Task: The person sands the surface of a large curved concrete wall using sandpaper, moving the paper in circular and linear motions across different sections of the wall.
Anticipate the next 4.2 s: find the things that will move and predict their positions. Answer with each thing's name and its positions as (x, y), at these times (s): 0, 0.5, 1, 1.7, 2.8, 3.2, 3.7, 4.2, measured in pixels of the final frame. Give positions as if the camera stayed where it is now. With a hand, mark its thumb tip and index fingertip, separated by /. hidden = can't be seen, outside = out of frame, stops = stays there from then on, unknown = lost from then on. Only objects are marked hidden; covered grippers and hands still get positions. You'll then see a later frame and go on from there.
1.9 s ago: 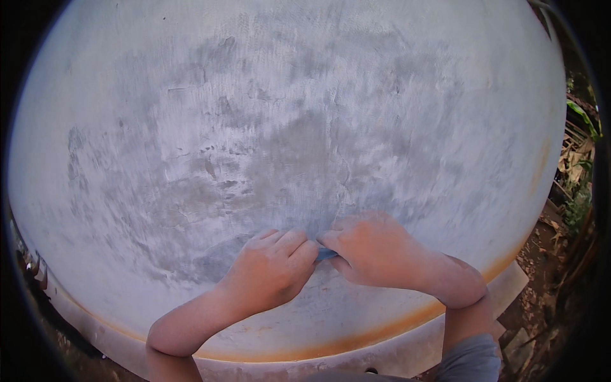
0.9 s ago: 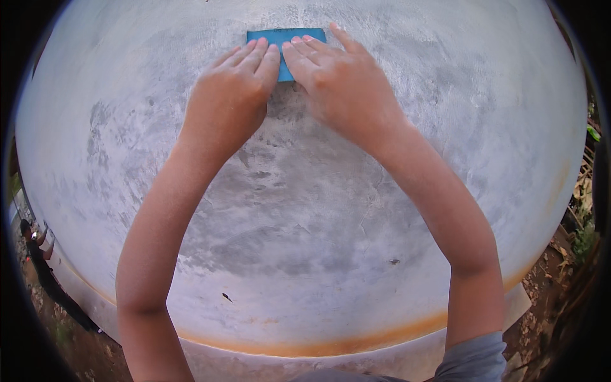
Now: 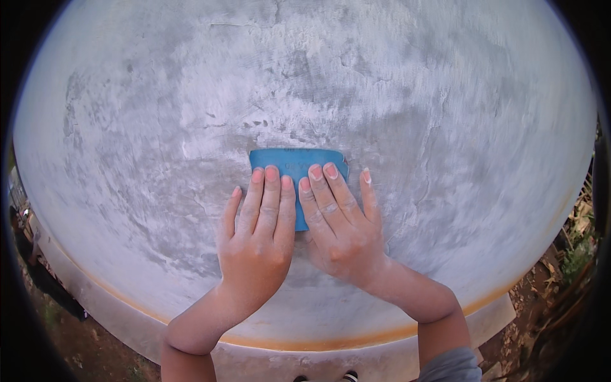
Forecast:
blue-backed sandpaper sheet: (298, 183) (279, 270) (480, 40) (459, 103) (389, 279) (544, 92) (513, 92) (479, 173)
left hand: (277, 216)/(283, 184) (268, 289)/(274, 267) (435, 18)/(450, 11) (429, 120)/(455, 101) (374, 295)/(382, 280) (525, 98)/(540, 89) (497, 105)/(509, 90) (462, 197)/(476, 171)
right hand: (313, 221)/(307, 185) (296, 292)/(286, 267) (500, 60)/(487, 24) (466, 132)/(468, 106) (409, 304)/(405, 287) (544, 127)/(547, 103) (517, 118)/(516, 95) (482, 198)/(484, 173)

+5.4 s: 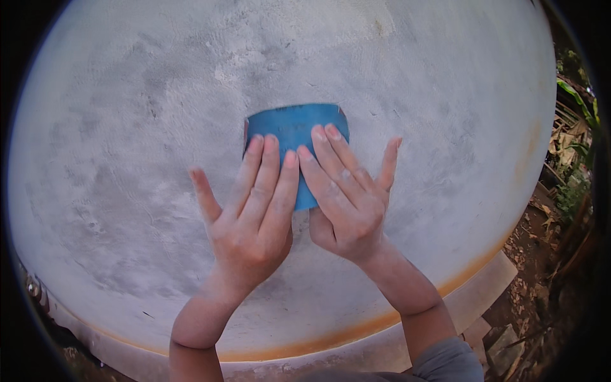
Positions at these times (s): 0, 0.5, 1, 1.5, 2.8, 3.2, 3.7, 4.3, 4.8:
blue-backed sandpaper sheet: (297, 150) (293, 91) (303, 176) (316, 244) (330, 316) (361, 237) (354, 251) (455, 169) (413, 213)
left hand: (269, 192)/(281, 163) (280, 127)/(291, 93) (294, 203)/(294, 175) (303, 264)/(304, 240) (307, 330)/(315, 314) (217, 316)/(219, 306) (156, 294)/(166, 303) (140, 279)/(164, 288) (145, 287)/(168, 291)
right hand: (326, 187)/(304, 157) (317, 123)/(296, 93) (322, 199)/(308, 172) (324, 258)/(315, 238) (328, 320)/(336, 324) (365, 230)/(362, 241) (360, 242)/(356, 242) (473, 147)/(460, 168) (433, 199)/(417, 215)

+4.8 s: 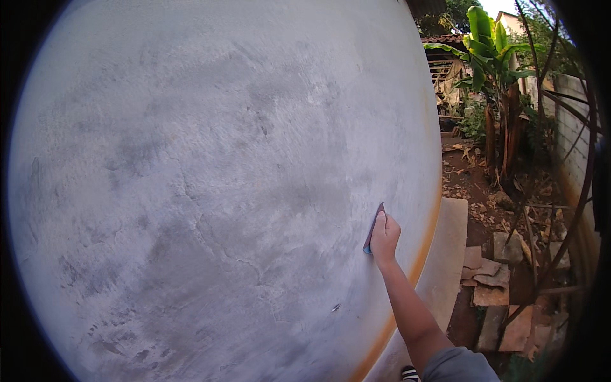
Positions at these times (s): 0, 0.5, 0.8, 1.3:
blue-backed sandpaper sheet: (373, 229) (345, 312) (351, 288) (335, 144)
right hand: (382, 212)/(377, 228) (345, 304)/(350, 316) (352, 277)/(357, 290) (336, 117)/(340, 144)

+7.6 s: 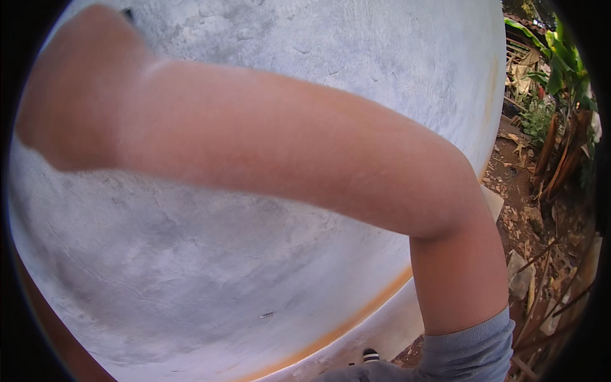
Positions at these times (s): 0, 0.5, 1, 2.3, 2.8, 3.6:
blue-backed sandpaper sheet: (127, 16) outside (416, 9) (398, 309) (349, 333) (277, 371)

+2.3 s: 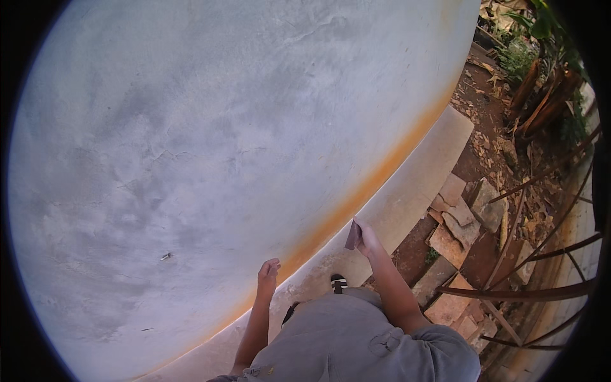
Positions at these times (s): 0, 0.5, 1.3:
blue-backed sandpaper sheet: (353, 235) (301, 265) (236, 315)
left hand: (275, 264)/(277, 259) (262, 299)/(264, 305) (216, 321)/(219, 321)
right hand: (356, 218)/(352, 224) (303, 253)/(300, 254) (236, 308)/(236, 310)

